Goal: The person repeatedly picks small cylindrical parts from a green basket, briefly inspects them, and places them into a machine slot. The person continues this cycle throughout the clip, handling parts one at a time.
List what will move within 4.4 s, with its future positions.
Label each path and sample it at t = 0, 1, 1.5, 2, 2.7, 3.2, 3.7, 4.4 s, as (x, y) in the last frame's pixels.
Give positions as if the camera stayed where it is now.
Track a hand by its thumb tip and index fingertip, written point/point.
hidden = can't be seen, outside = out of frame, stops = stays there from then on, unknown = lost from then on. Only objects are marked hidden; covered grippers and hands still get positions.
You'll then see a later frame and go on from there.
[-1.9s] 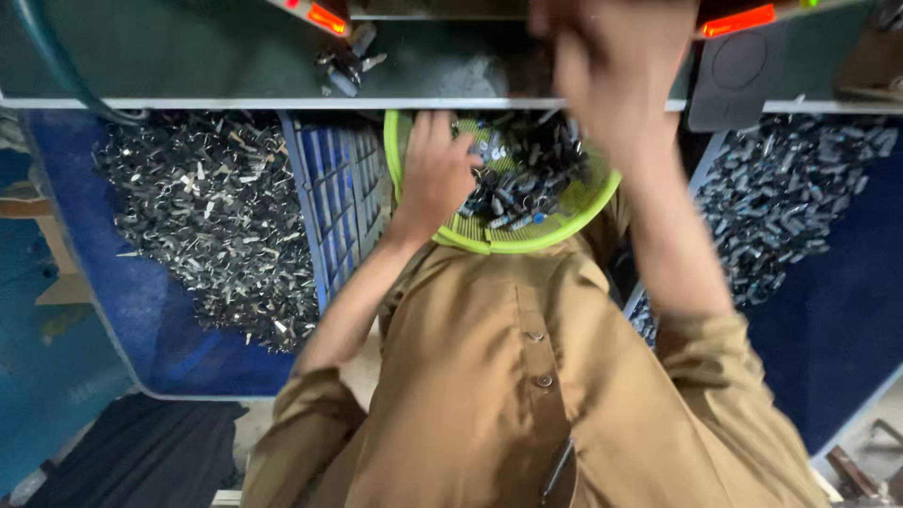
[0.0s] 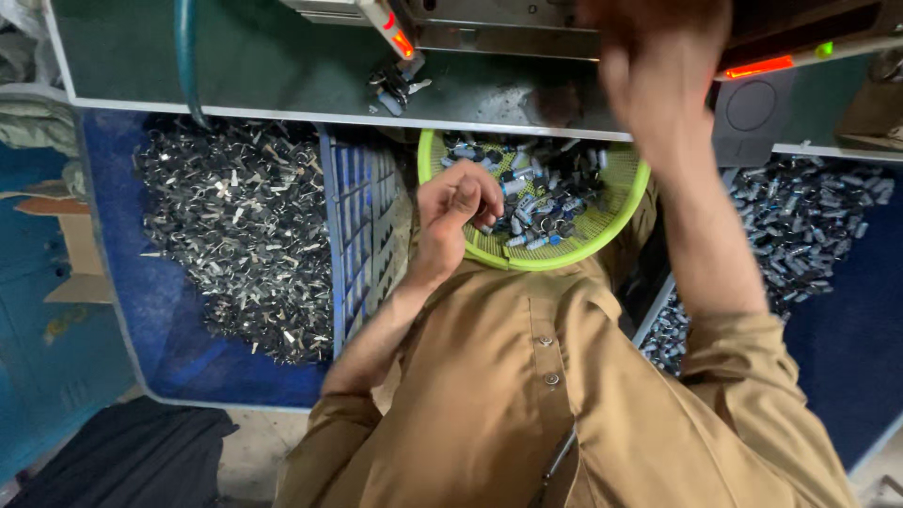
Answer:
left hand: (467, 184)/(490, 203) (487, 238)/(493, 225) (505, 202)/(500, 190) (512, 199)/(522, 194) (514, 226)/(510, 220) (531, 223)/(528, 210) (590, 205)/(593, 195) (526, 198)/(531, 174)
right hand: (618, 54)/(603, 45) (564, 176)/(576, 167) unknown

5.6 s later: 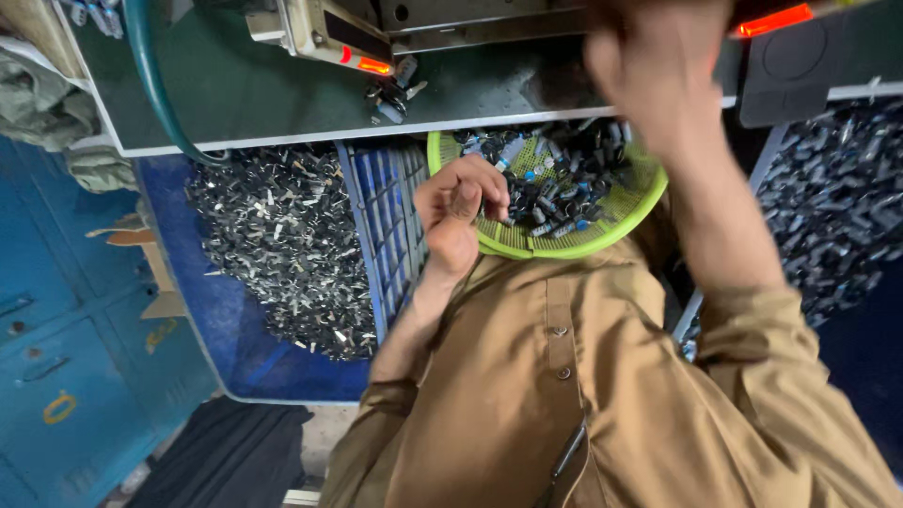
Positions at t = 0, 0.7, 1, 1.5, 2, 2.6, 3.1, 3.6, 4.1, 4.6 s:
small grey-blue lock cylinder: hidden (541, 167) (558, 160) hidden hidden hidden hidden hidden hidden hidden
small grey-blue lock cylinder: hidden hidden hidden hidden hidden (578, 209) (584, 194) (598, 168) hidden hidden
left hand: (465, 189)/(493, 197) (513, 184)/(511, 173) (469, 256)/(464, 233) (530, 188)/(524, 166) (565, 130)/(577, 105) (562, 230)/(555, 207) (570, 198)/(560, 178) (550, 217)/(560, 199) (541, 81)/(507, 100) (535, 86)/(507, 103)
right hand: (606, 54)/(593, 38) (541, 172)/(564, 149) (562, 157)/(567, 152) unknown

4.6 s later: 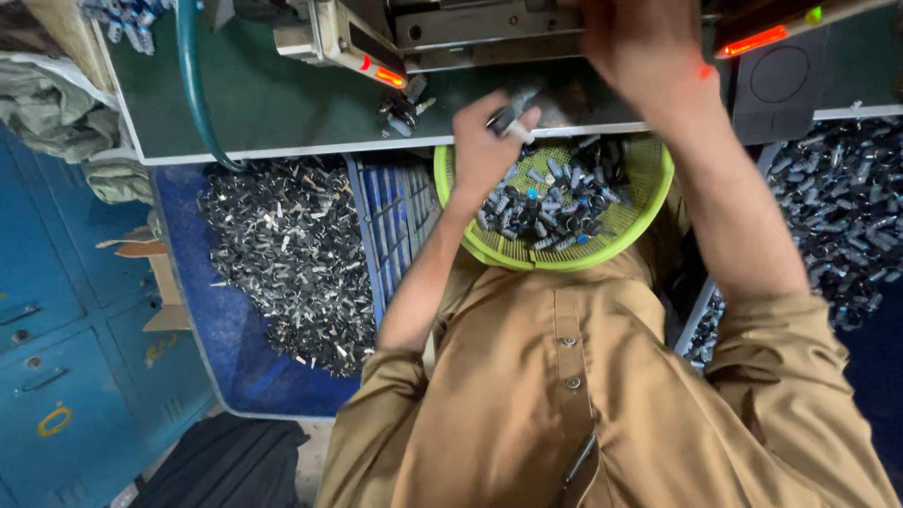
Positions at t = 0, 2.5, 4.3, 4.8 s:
left hand: (539, 107)/(512, 123) (554, 181)/(566, 181) (602, 171)/(628, 150) (566, 209)/(574, 194)
right hand: (608, 19)/(591, 13) (610, 73)/(626, 45) unknown

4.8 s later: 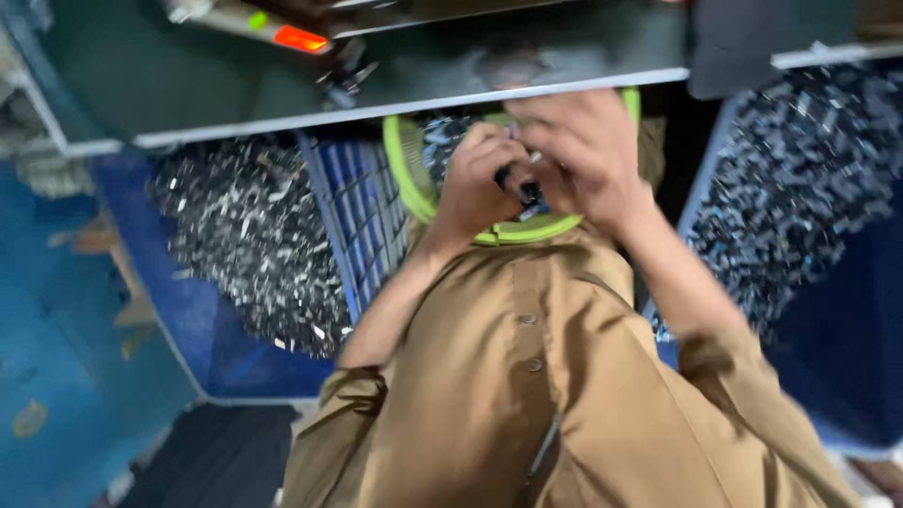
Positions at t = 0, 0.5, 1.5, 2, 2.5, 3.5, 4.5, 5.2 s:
small grey-blue lock cylinder: (519, 183) (519, 160) hidden hidden hidden hidden hidden hidden
small grey-blue lock cylinder: hidden hidden hidden (484, 169) (515, 149) hidden hidden hidden
small grey-blue lock cylinder: hidden hidden hidden hidden hidden (464, 145) (531, 113) hidden
left hand: (524, 173)/(531, 157) (497, 181)/(492, 179) (428, 151)/(437, 158) (436, 137)/(442, 138) (491, 169)/(492, 155) (458, 164)/(459, 179) (462, 164)/(462, 175) (470, 183)/(461, 187)
right hand: (524, 148)/(523, 126) (526, 163)/(549, 152) unknown

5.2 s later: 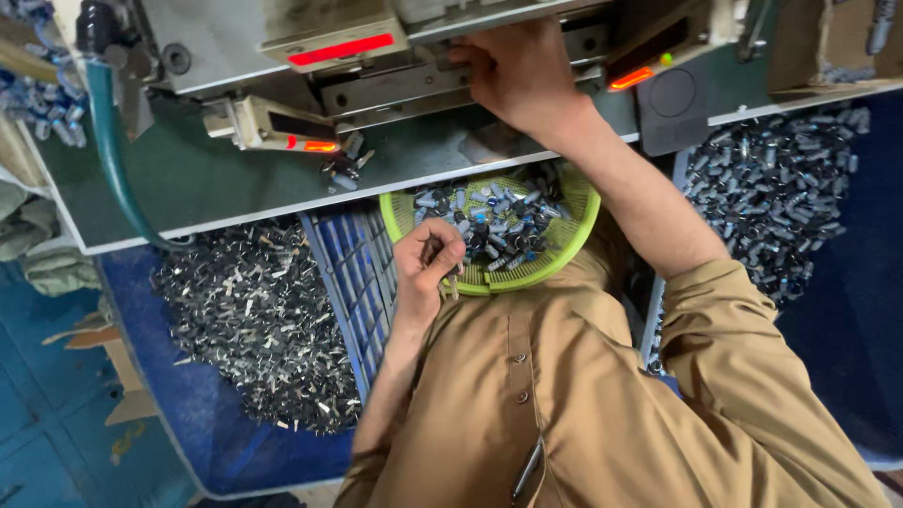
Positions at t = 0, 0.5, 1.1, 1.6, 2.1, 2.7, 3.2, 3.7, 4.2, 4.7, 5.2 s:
small grey-blue lock cylinder: hidden hidden hidden hidden hidden (500, 219) (518, 223) (525, 223) (550, 186) hidden hidden
black-headed keys: (451, 275) (466, 243) (459, 259) hidden hidden hidden hidden hidden hidden hidden hidden
left hand: (462, 247)/(454, 252) (469, 248)/(458, 231) (446, 271)/(449, 254) (368, 248)/(415, 237) (506, 204)/(518, 184) (502, 229)/(507, 210) (514, 230)/(503, 219) (510, 237)/(501, 230) (481, 233)/(476, 227) (475, 236)/(482, 250) (466, 225)/(469, 227)
right hand: (485, 55)/(457, 39) (480, 234)/(473, 222) (482, 222)/(498, 207) unknown

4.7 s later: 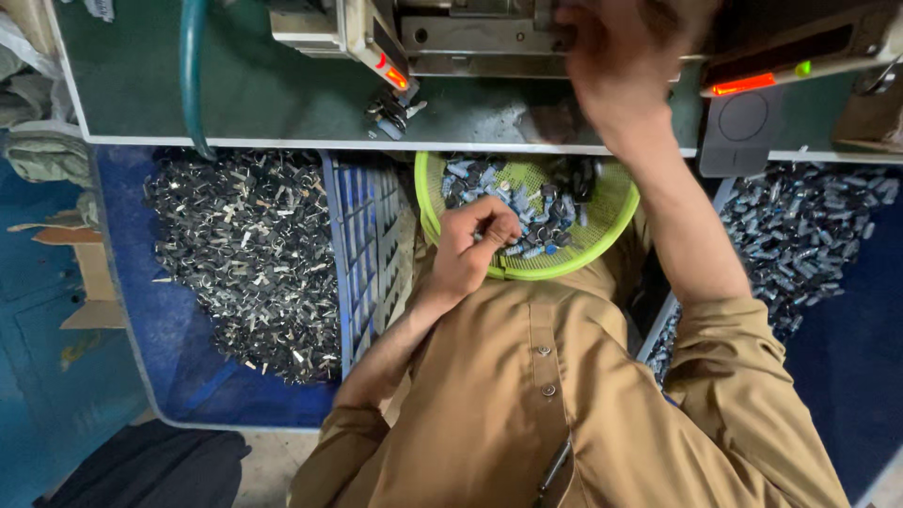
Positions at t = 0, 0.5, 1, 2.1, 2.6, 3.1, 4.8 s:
left hand: (510, 217)/(510, 233) (506, 203)/(508, 205) (511, 208)/(521, 196) unknown
right hand: (599, 24)/(595, 22) (530, 193)/(530, 175) (543, 195)/(562, 174) (606, 67)/(585, 59) (502, 200)/(501, 189) (492, 198)/(485, 183) (570, 132)/(570, 129)

